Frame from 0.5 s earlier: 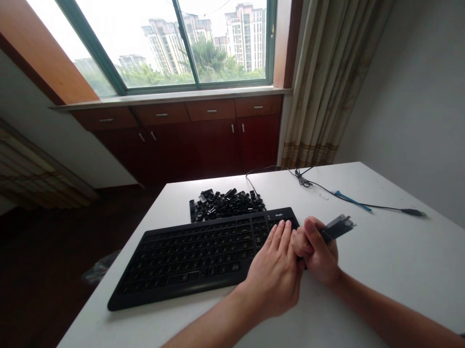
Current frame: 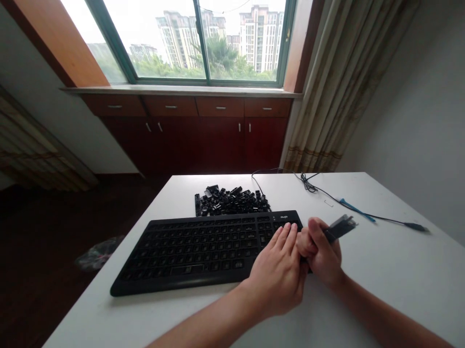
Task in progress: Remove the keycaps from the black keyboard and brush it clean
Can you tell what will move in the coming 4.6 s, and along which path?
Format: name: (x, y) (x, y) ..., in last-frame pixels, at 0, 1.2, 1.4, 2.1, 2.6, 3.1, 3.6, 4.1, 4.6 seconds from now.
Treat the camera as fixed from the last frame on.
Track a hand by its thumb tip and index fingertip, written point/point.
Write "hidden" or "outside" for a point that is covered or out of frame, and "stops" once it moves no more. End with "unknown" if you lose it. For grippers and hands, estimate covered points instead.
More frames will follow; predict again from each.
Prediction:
dark gray keycap puller: (334, 231) (312, 214) (305, 219) (270, 228) (298, 239) (329, 208) (324, 208) (320, 207) (320, 211)
left hand: (310, 269)/(307, 233) (287, 234)/(289, 222) (294, 241)/(290, 219) (282, 231)/(293, 231) (296, 252)/(304, 238) (293, 258)/(293, 236) (304, 265)/(317, 262) (239, 205)/(243, 197) (298, 271)/(295, 255)
right hand: (312, 222)/(314, 246) (297, 214)/(302, 232) (291, 225)/(294, 239) (270, 245)/(262, 240) (280, 241)/(287, 255) (309, 209)/(309, 228) (314, 203)/(300, 207) (307, 206)/(295, 212) (310, 208)/(307, 213)

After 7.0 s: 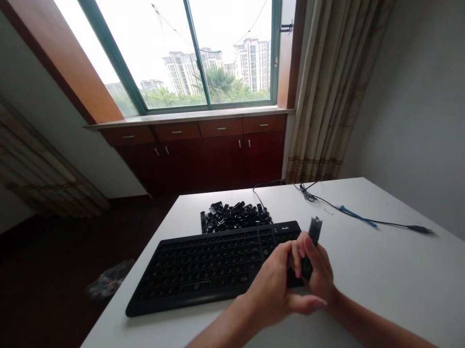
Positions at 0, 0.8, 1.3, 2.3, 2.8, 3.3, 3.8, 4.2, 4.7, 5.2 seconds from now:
black keyboard: (228, 264) (228, 264) (228, 264) (227, 266) (274, 264) (275, 270) stops
dark gray keycap puller: (311, 244) (328, 224) (323, 218) (323, 243) (368, 257) (357, 241) (348, 229) stops
small blue brush: (358, 217) (358, 217) (358, 217) (358, 217) (358, 217) (358, 217) (358, 215) (357, 214) (265, 228) (213, 238)
left hand: (331, 315)/(304, 247) (239, 218)/(244, 214) (223, 215)/(226, 213) (165, 286)/(162, 267) (185, 304)/(187, 276) (188, 295)/(188, 270) (189, 296)/(189, 266) (194, 297)/(189, 269) (195, 299)/(192, 272) (191, 307)/(190, 277)
right hand: (307, 238)/(305, 258) (330, 210)/(320, 224) (311, 210)/(305, 213) (309, 246)/(302, 230) (351, 255)/(342, 244) unknown

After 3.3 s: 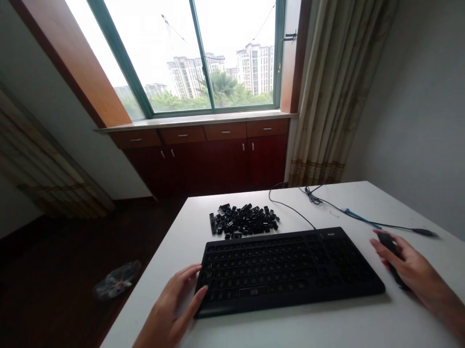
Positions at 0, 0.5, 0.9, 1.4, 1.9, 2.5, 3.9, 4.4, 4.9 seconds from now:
dark gray keycap puller: (363, 244) (355, 232) stops
small blue brush: (363, 218) (364, 218) (362, 216) (275, 229) (225, 238) hidden hidden hidden (168, 296)
left hand: (202, 292)/(202, 268) (203, 293)/(202, 265) (207, 295)/(202, 268) (210, 295)/(206, 270) (207, 302)/(204, 275) (194, 293)/(194, 270) (142, 292)/(166, 281) (144, 290)/(163, 279) (147, 289)/(163, 279)

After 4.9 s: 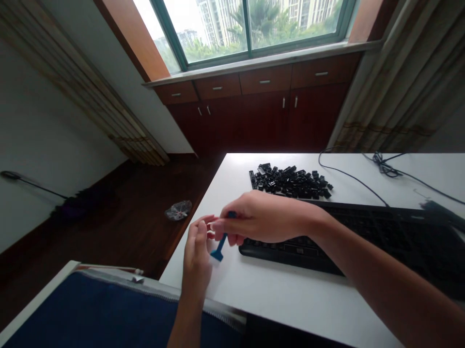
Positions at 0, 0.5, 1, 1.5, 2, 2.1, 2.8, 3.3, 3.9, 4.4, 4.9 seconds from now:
small blue brush: (224, 236) (324, 260) (377, 259) (439, 258) (449, 256) (444, 250) outside outside outside outside outside
left hand: (202, 223)/(212, 217) (210, 222)/(221, 220) (226, 224)/(225, 219) (265, 241)/(252, 219) (264, 240)/(253, 219) (264, 239)/(252, 219) stops
right hand: (228, 230)/(238, 242) (284, 235)/(293, 247) (345, 252)/(333, 258) (456, 262)/(436, 266) outside/(439, 257) outside/(436, 245) outside outside outside outside outside

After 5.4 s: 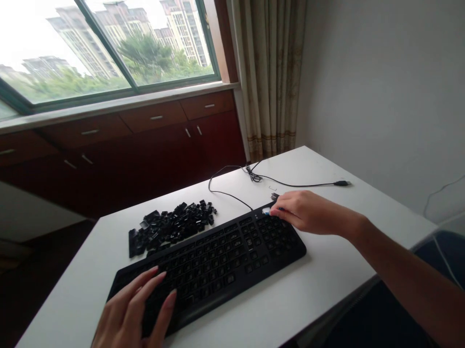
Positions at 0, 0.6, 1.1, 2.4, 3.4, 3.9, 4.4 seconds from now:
small blue brush: (277, 210) (277, 216) (260, 212) (93, 318) (90, 306) (89, 300) outside
left hand: (175, 301)/(169, 271) (165, 271)/(171, 258) (120, 269)/(121, 283) (52, 267)/(87, 264) (105, 262)/(120, 261) (75, 263)/(100, 261) (76, 261)/(93, 257)
right hand: (275, 214)/(278, 222) (270, 221)/(273, 229) (250, 210)/(259, 213) (77, 302)/(105, 300) (107, 289)/(131, 285) (78, 302)/(106, 298) outside

